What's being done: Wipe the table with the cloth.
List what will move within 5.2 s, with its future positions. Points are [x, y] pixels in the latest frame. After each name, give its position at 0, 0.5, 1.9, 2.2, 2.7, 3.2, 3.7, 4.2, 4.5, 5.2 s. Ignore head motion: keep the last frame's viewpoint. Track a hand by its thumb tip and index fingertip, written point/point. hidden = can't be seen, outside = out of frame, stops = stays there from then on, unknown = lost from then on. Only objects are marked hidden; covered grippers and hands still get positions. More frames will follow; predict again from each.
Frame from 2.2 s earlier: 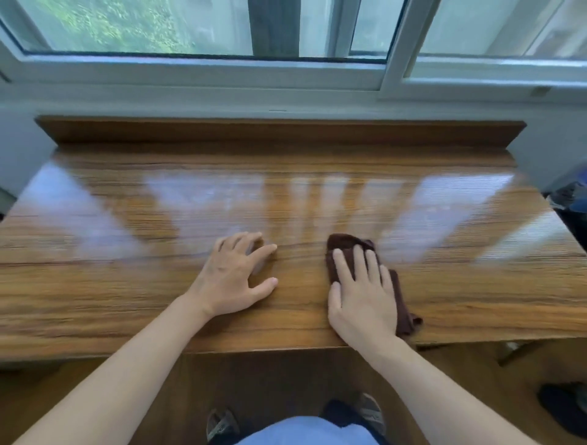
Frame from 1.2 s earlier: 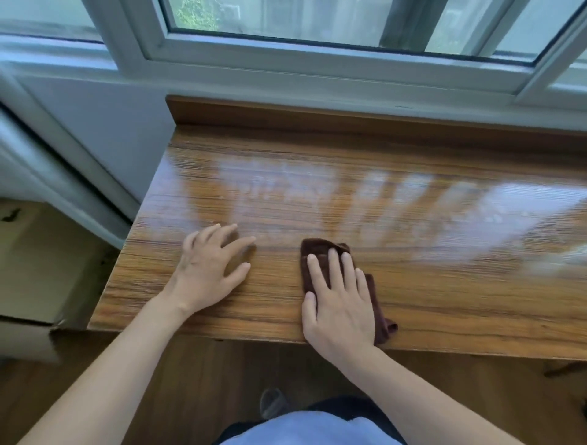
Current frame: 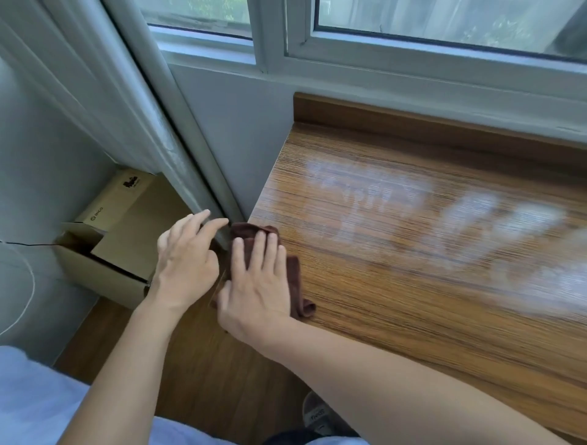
dark brown cloth: [261, 270] [283, 223] [514, 255] [459, 251] outside outside outside outside outside outside
left hand: [200, 253]/[221, 221] [213, 248]/[231, 215] [371, 236]/[373, 218] [396, 243]/[399, 224] [467, 255]/[459, 235] [574, 280]/[576, 256] outside outside outside outside
right hand: [227, 278]/[243, 235] [254, 225]/[263, 195] [483, 243]/[498, 217] [429, 242]/[435, 212] [575, 272]/[579, 241] outside/[581, 249] outside outside outside outside

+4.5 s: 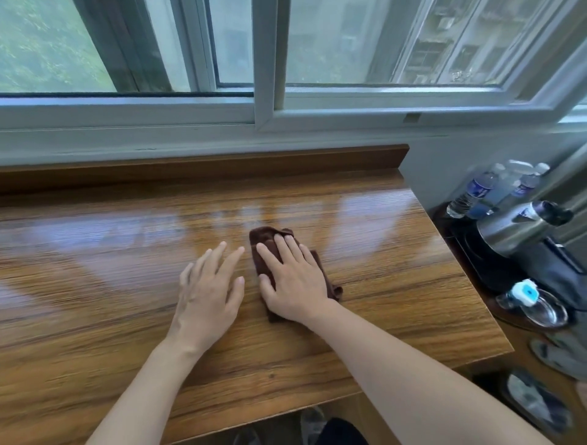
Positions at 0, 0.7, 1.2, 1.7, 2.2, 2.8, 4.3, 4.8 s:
dark brown cloth: [289, 273] [417, 243] [415, 214] [410, 207] [381, 200] [386, 197] [285, 207] [287, 205]
left hand: [238, 281]/[238, 251] [307, 258]/[306, 232] [337, 239]/[330, 218] [338, 226]/[334, 209] [328, 216]/[323, 202] [313, 210]/[310, 197] [223, 230]/[224, 213] [208, 227]/[211, 210]
right hand: [263, 275]/[262, 243] [398, 242]/[393, 217] [401, 213]/[397, 191] [398, 206]/[394, 185] [366, 197]/[361, 178] [372, 194]/[367, 176] [264, 208]/[262, 186] [268, 199]/[279, 180]

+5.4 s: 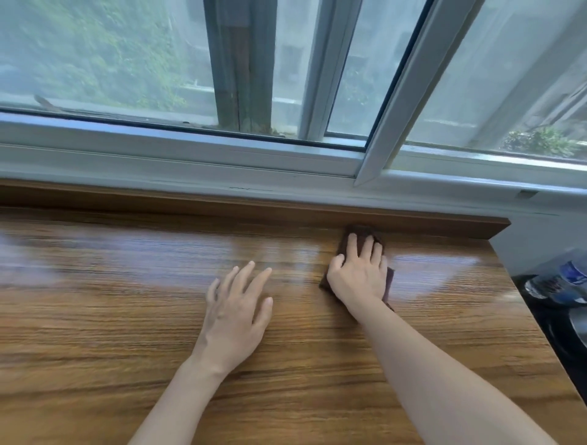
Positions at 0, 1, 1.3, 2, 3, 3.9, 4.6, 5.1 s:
dark brown cloth: [360, 271] [305, 269] [235, 269] [200, 265] [92, 264] [61, 258] outside outside
left hand: [267, 299]/[266, 272] [226, 318]/[218, 281] [174, 300]/[179, 268] [71, 289]/[100, 255] [11, 266]/[36, 244] outside outside outside
right hand: [341, 256]/[354, 236] [282, 268]/[289, 242] [206, 271]/[215, 241] [174, 262]/[193, 236] [63, 261]/[87, 228] [29, 246]/[72, 220] outside/[2, 219] outside

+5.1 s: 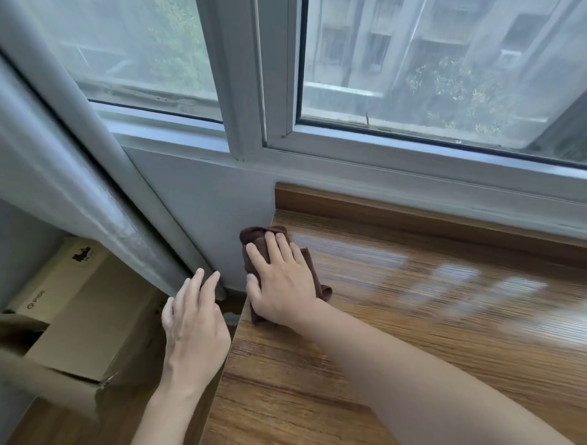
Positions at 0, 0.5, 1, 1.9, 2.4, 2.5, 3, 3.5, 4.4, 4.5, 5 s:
dark brown cloth: [281, 273] [341, 349] [429, 356] [460, 333] [549, 251] [551, 234] [503, 300] [478, 291] [498, 292] [500, 293] [507, 295]
left hand: [210, 311]/[214, 278] [257, 305]/[261, 276] [414, 343]/[414, 313] [571, 349]/[562, 337] outside outside [582, 346]/[579, 346] [522, 282]/[469, 269] [536, 283]/[507, 270] [545, 290]/[522, 282] [553, 296]/[552, 309]
right hand: [252, 278]/[254, 248] [355, 388]/[316, 364] [510, 414]/[471, 368] outside outside outside outside outside outside outside outside

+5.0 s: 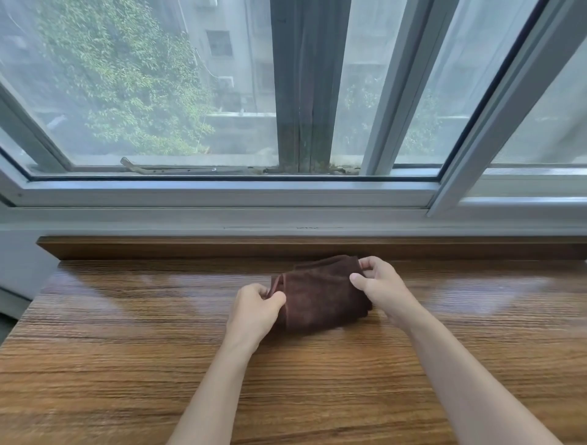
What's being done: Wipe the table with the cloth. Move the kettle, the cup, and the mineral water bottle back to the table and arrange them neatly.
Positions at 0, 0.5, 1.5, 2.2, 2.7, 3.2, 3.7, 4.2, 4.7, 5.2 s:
dark brown cloth: [318, 295] [316, 307] [328, 284] [330, 281] stops
left hand: [281, 296]/[275, 309] [287, 306]/[262, 279] [314, 289]/[311, 270] [358, 281]/[355, 261] [527, 331]/[509, 303] outside outside outside outside outside
right hand: [352, 277]/[350, 271] [344, 296]/[346, 279] [350, 294]/[351, 275] [393, 288]/[393, 281] [573, 354]/[567, 354] outside outside outside outside outside

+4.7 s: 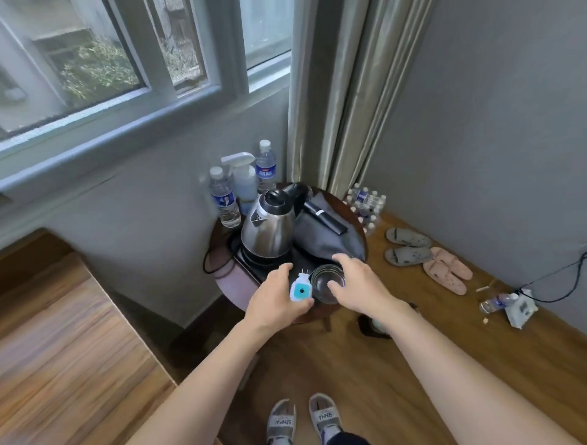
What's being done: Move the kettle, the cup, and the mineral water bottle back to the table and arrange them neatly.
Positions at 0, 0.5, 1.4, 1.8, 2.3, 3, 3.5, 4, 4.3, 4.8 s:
white and teal plug-in mosquito repellent: [301, 290] [301, 291] [209, 283] outside outside outside outside outside hidden hidden
clear glass ashtray: [326, 283] [324, 282] [289, 264] [128, 361] outside outside outside outside outside hidden
left hand: [312, 299]/[289, 261] [321, 298]/[297, 287] [238, 285]/[201, 270] outside unknown
right hand: [330, 282]/[335, 254] [314, 301]/[330, 255] [286, 287]/[285, 217] [114, 421]/[70, 308] outside outside outside outside [114, 408]/[140, 344] [305, 303]/[314, 263]

